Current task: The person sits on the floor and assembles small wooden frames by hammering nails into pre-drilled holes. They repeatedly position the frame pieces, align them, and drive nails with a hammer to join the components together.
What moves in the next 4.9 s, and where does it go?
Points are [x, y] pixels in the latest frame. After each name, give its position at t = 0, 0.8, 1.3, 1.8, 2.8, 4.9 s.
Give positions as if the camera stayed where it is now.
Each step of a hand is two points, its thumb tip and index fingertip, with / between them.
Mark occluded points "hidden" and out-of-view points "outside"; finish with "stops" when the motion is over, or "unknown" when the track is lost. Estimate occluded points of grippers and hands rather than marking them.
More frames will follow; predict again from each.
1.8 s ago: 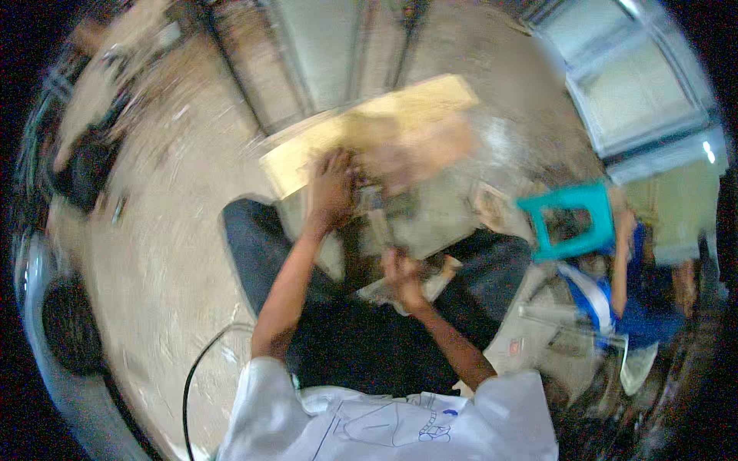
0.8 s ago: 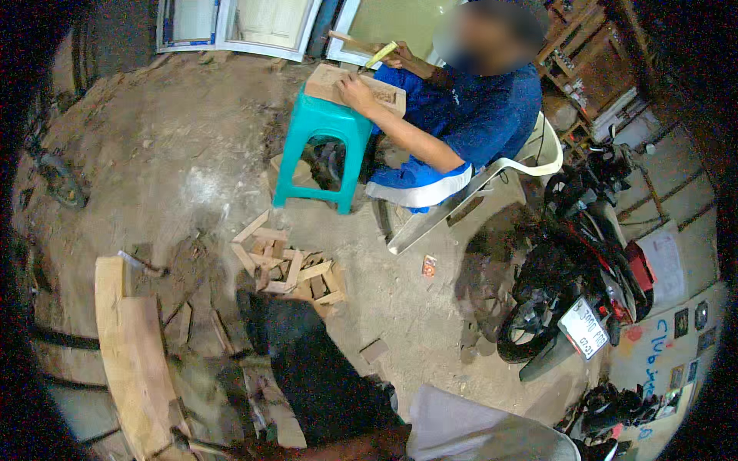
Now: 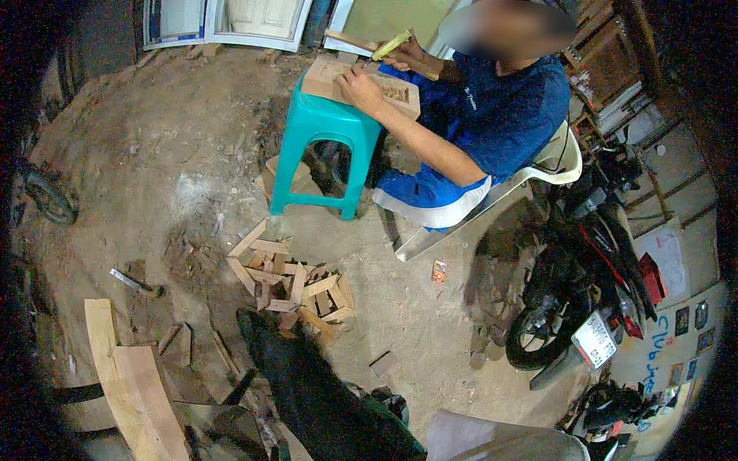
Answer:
ball-peen hammer with wooden handle: hidden outside outside [235, 453] [223, 440] outside
left hand: [196, 459]/[171, 451] outside outside outside outside outside
right hand: [252, 442]/[259, 439] [249, 451]/[259, 447] outside/[260, 460] [233, 446]/[252, 460] [246, 447]/[267, 451] outside

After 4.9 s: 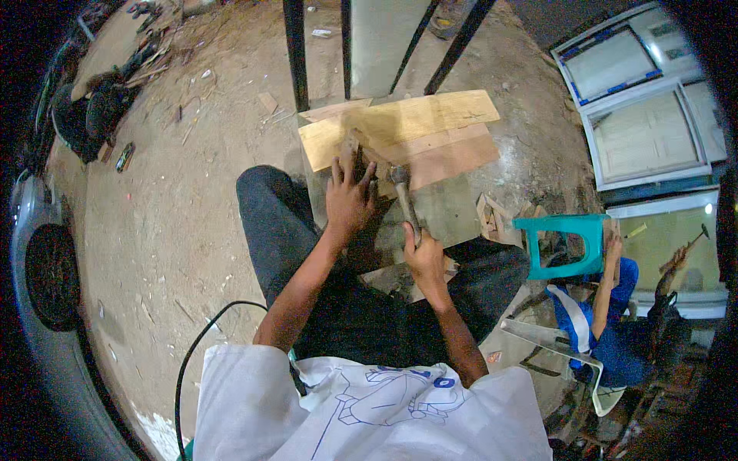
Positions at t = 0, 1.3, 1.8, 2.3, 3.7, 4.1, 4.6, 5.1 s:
ball-peen hammer with wooden handle: [406, 205] [469, 243] [464, 230] [449, 207] [458, 236] [456, 229] [471, 233] [484, 235]
small wooden frame: [363, 165] [364, 169] [356, 175] [352, 185] [348, 186] [346, 182] stops
left hand: [374, 187]/[375, 165] [382, 199]/[369, 170] [383, 205]/[387, 169] [379, 216]/[387, 174] [370, 196]/[372, 182] [368, 194]/[370, 183] [373, 192]/[371, 179] [373, 188]/[373, 176]
right hand: [409, 229]/[417, 235] [452, 258]/[435, 275] [441, 245]/[429, 264] [428, 210]/[415, 230] [433, 242]/[408, 265] [425, 237]/[408, 259] [441, 239]/[415, 255] [454, 238]/[427, 254]

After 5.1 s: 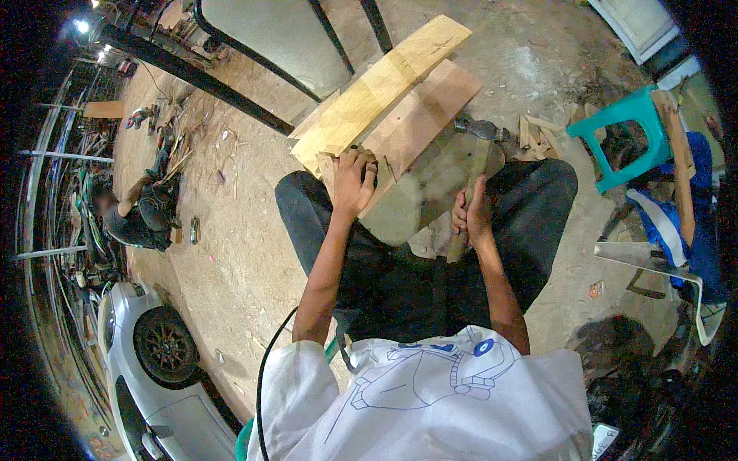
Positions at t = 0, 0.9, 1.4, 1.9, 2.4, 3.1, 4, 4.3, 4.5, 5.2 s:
ball-peen hammer with wooden handle: [476, 167] [433, 161] [425, 157] [422, 138] [412, 145] stops
small wooden frame: [344, 173] [338, 180] [336, 180] [342, 184] [341, 223] hidden [407, 228] stops
left hand: [372, 168]/[369, 157] [374, 161]/[367, 157] [351, 174]/[347, 173] [357, 198]/[331, 190] [381, 231]/[361, 226] [418, 135]/[408, 137] [364, 160]/[356, 159] [358, 159]/[352, 160] [358, 160]/[353, 162] [381, 195]/[380, 186]
right hand: [476, 179]/[456, 206] [438, 169]/[434, 198] [430, 163]/[425, 198] [413, 155]/[428, 147] [351, 190]/[375, 160] [398, 184]/[398, 174] [384, 190]/[397, 165] [389, 190]/[390, 158] [377, 193]/[388, 167] [375, 192]/[381, 168]

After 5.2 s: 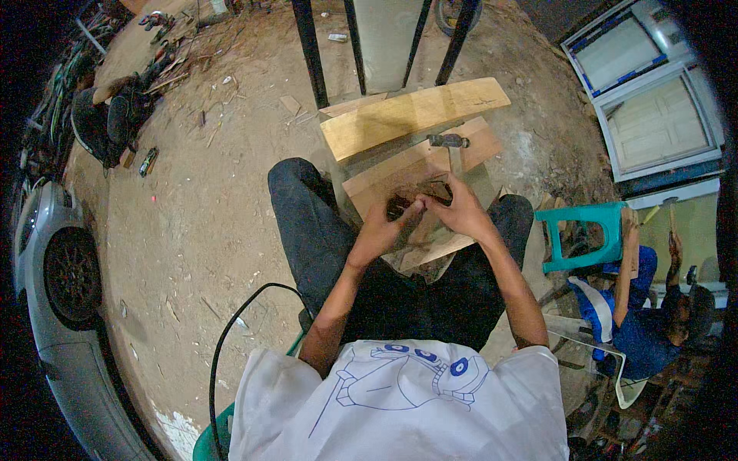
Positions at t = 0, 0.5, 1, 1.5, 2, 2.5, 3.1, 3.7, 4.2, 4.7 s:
ball-peen hammer with wooden handle: [455, 164] [455, 164] [455, 164] [465, 175] [467, 195] [473, 174] [477, 154] [463, 202] [481, 216] [463, 204]
small wooden frame: [432, 244] [432, 244] [426, 235] [378, 178] [391, 188] [390, 181] [395, 186] [415, 193] [437, 170] [437, 170]
dark flat metal bar: hidden hidden hidden hidden hidden hidden hidden [407, 134] [429, 142] [424, 154]
left hand: [420, 202]/[414, 194] [450, 266]/[434, 258] [421, 221]/[411, 210] [397, 200]/[404, 181] [411, 216]/[400, 183] [414, 193]/[405, 164] [410, 193]/[396, 162] [417, 202]/[436, 158] [420, 171]/[411, 159] [404, 197]/[399, 181]
right hand: [418, 197]/[423, 179] [444, 253]/[441, 238] [455, 182]/[472, 177] [468, 164]/[457, 184] [468, 202]/[460, 226] [485, 202]/[483, 213] [499, 161]/[503, 191] [469, 231]/[464, 256] [490, 243]/[465, 267] [464, 228]/[442, 240]

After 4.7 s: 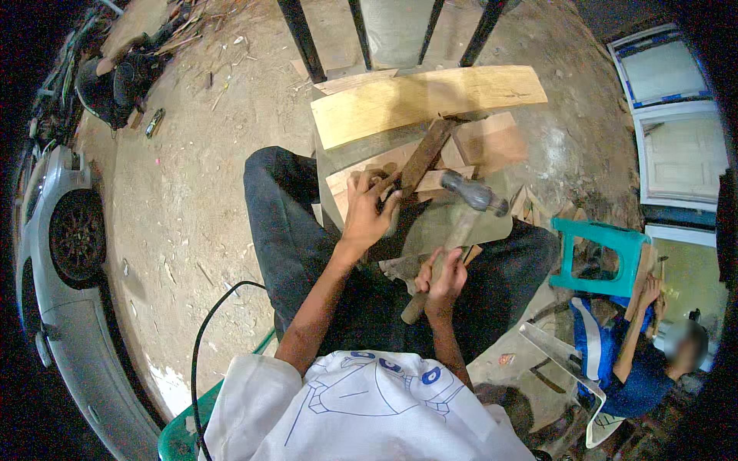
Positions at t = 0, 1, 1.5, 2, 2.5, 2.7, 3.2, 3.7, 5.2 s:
ball-peen hammer with wooden handle: [459, 233] [457, 230] [491, 231] [454, 236] [429, 219] [410, 214] [441, 194] [449, 191] [473, 193]
small wooden frame: [438, 173] [427, 180] [434, 175] [420, 178] [425, 184] [432, 182] [414, 198] [418, 190] [418, 186]
left hand: [399, 197]/[395, 177] [417, 239]/[412, 207] [453, 206]/[434, 173] [442, 199]/[438, 167] [448, 211]/[439, 180] [450, 213]/[439, 177] [450, 218]/[438, 181] [452, 211]/[438, 176] [446, 216]/[434, 181]
right hand: [461, 247]/[434, 254] [460, 248]/[436, 253] [481, 253]/[468, 262] [456, 254]/[450, 268] [425, 241]/[441, 234] [417, 237]/[430, 236] [442, 215]/[448, 232] [453, 208]/[457, 223] [470, 211]/[453, 231]

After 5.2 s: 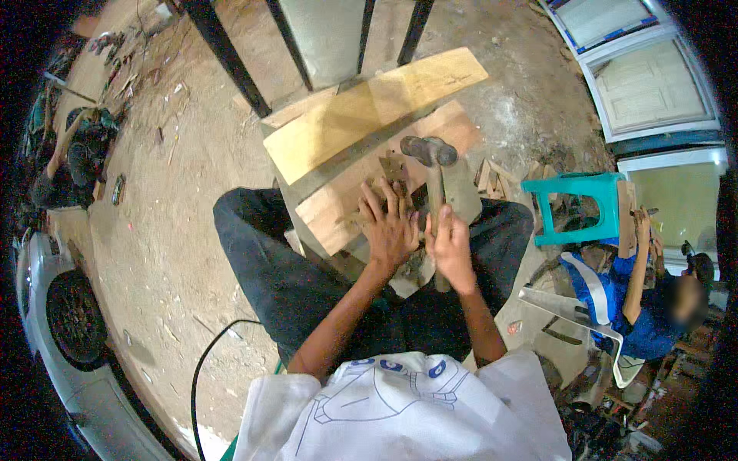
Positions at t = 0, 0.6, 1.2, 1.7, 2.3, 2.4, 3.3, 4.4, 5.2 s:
ball-peen hammer with wooden handle: [436, 190] [413, 200] [486, 237] [479, 239] [465, 232] [459, 229] [396, 210] [405, 201] [402, 214]
small wooden frame: [383, 196] [375, 207] [379, 187] [364, 178] [355, 173] [357, 172] [337, 197] stops
left hand: [416, 217]/[397, 188] [412, 221]/[393, 190] [394, 208]/[370, 190] [377, 203]/[395, 190] [377, 178]/[383, 152] [378, 179]/[380, 154] [358, 182]/[352, 159] [360, 186]/[352, 162] [361, 189]/[354, 162]
right hand: [437, 209]/[426, 230] [421, 221]/[422, 223] [497, 241]/[468, 260] [493, 241]/[464, 257] [474, 244]/[450, 263] [463, 253]/[447, 266] [403, 226]/[405, 245] [407, 220]/[408, 243] [402, 239]/[402, 250]

